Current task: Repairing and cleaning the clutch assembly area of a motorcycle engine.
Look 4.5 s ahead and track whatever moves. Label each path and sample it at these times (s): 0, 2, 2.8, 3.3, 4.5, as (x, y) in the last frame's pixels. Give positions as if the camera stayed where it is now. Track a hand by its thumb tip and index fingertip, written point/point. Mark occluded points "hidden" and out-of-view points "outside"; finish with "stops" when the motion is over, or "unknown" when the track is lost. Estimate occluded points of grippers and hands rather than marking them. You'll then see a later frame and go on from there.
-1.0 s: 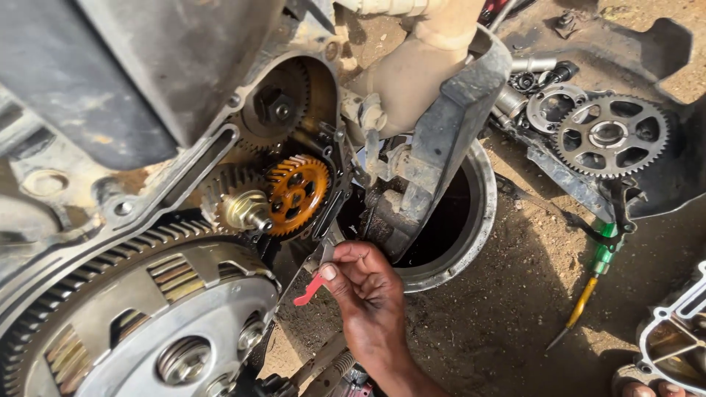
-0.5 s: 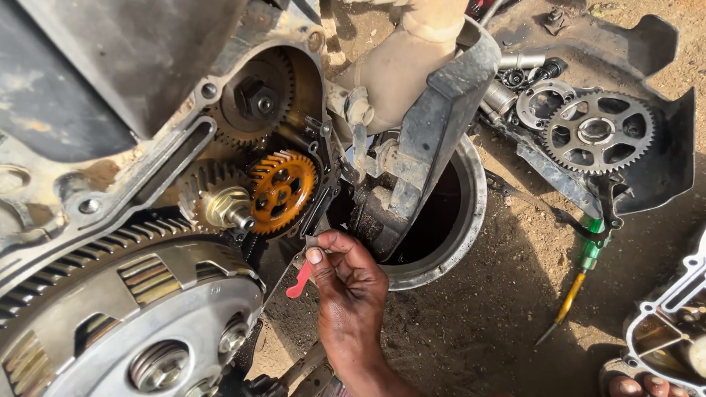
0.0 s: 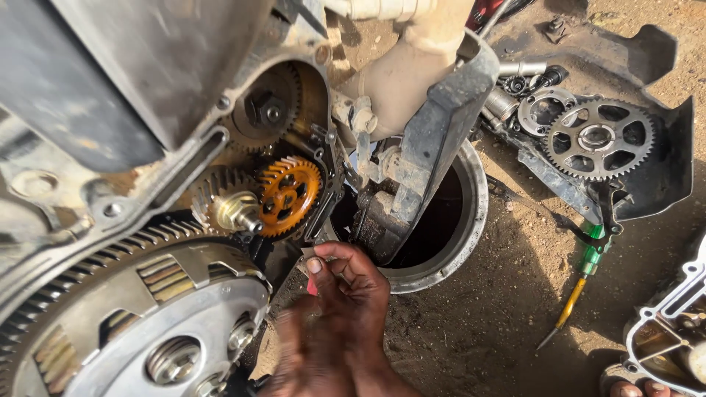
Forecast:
small red-handled knife: (312, 281) (311, 266) (319, 240) (347, 275) (330, 204)
right hand: (308, 262)/(311, 252) (322, 243)/(329, 233) (346, 221)/(347, 215) (350, 265)/(348, 253) (339, 179)/(345, 165)

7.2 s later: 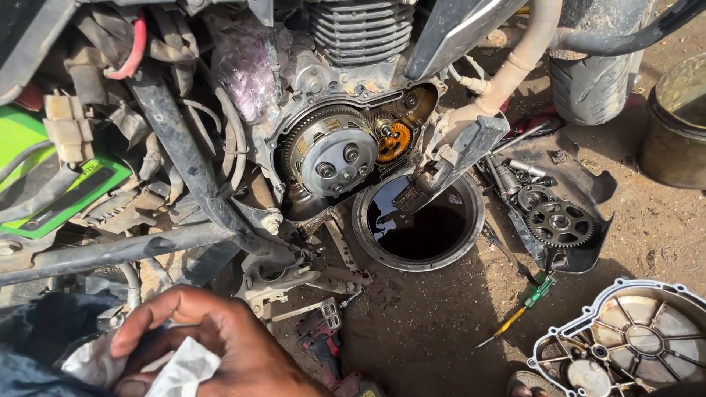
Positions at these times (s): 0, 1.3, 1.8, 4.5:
small red-handled knife: hidden hidden (406, 225) (340, 225)
blue and white rag bundle: (94, 351) (203, 292) (261, 261) hidden
left hand: outside/(7, 347) (190, 268)/(160, 249) (232, 252)/(224, 227) unknown
right hand: (155, 385)/(136, 339) (301, 345)/(272, 321) (404, 224)/(392, 206) (344, 218)/(348, 215)

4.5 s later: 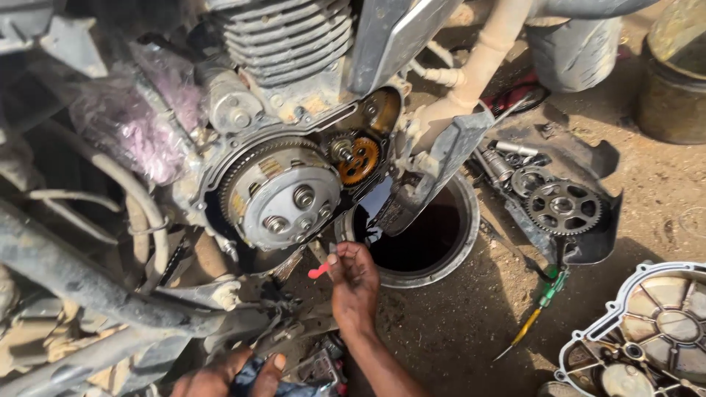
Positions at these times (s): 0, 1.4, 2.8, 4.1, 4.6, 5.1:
small red-handled knife: (324, 267) (312, 250) hidden hidden (305, 253) (305, 253)
right hand: (327, 257)/(332, 252) (314, 254)/(316, 248) (317, 253)/(320, 248) (307, 260)/(309, 256) stops

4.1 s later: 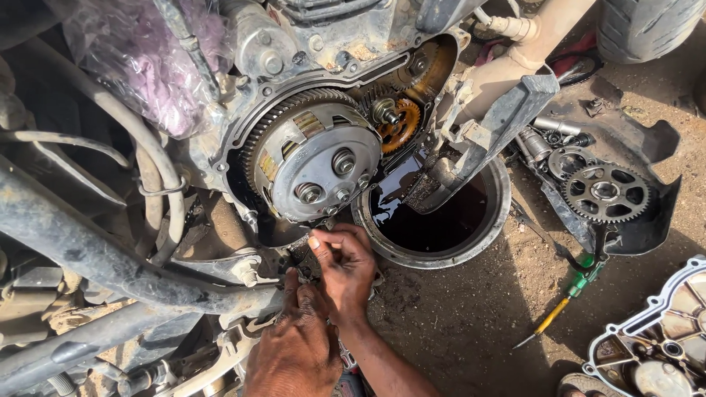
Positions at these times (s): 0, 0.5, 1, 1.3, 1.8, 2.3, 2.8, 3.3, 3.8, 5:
small red-handled knife: hidden (309, 235) (310, 234) (307, 237) (310, 234) (322, 231) (318, 230) (323, 228) (328, 253) (371, 211)
left hand: (329, 329)/(301, 278) (329, 326)/(300, 273) (326, 328)/(288, 263) (326, 324)/(296, 282) (331, 323)/(296, 275) (329, 326)/(306, 291) (332, 325)/(310, 289) (332, 322)/(309, 286) stops
right hand: (311, 242)/(315, 238) (307, 247)/(310, 241) (310, 246)/(313, 240) (309, 246)/(313, 240) (312, 245)/(316, 237) (317, 244)/(323, 235) (320, 239)/(326, 232) (321, 239)/(325, 233) (329, 235)/(334, 228) (379, 197)/(382, 191)

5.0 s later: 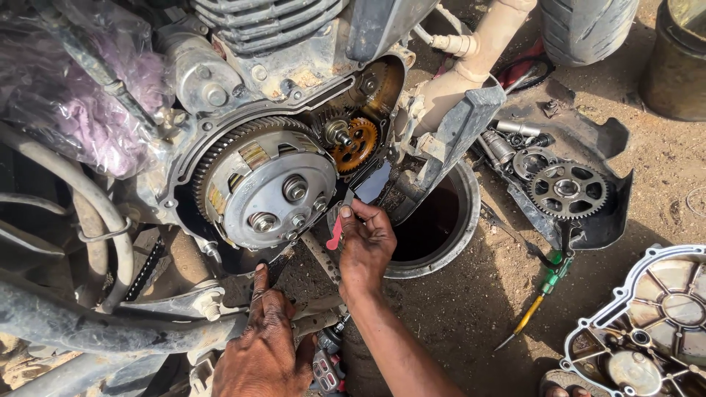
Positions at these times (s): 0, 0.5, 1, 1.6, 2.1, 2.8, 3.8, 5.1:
small red-handled knife: (339, 224) (315, 230) (339, 232) (342, 231) (344, 233) (348, 215) (336, 269) (304, 282)
right hand: (346, 208)/(349, 202) (321, 218)/(324, 213) (341, 217)/(344, 210) (346, 215)/(350, 210) (346, 221)/(351, 215) (355, 204)/(360, 199) (355, 246)/(346, 241) (372, 214)/(374, 172)

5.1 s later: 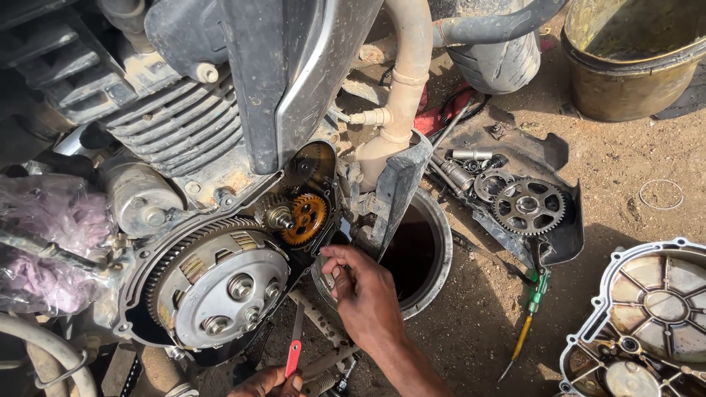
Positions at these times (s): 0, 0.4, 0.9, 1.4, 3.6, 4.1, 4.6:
small red-handled knife: (296, 343) (305, 316) (333, 268) (326, 276) (344, 305) (366, 314) (368, 300)
left hand: (298, 371)/(295, 371) (307, 341)/(301, 339) (317, 347)/(292, 317) (323, 351)/(293, 313) unknown
right hand: (333, 276)/(327, 237) (307, 319)/(294, 326) (338, 259)/(328, 252) (320, 257)/(317, 246) (346, 285)/(339, 273) (377, 290)/(364, 272) (381, 281)/(378, 265)

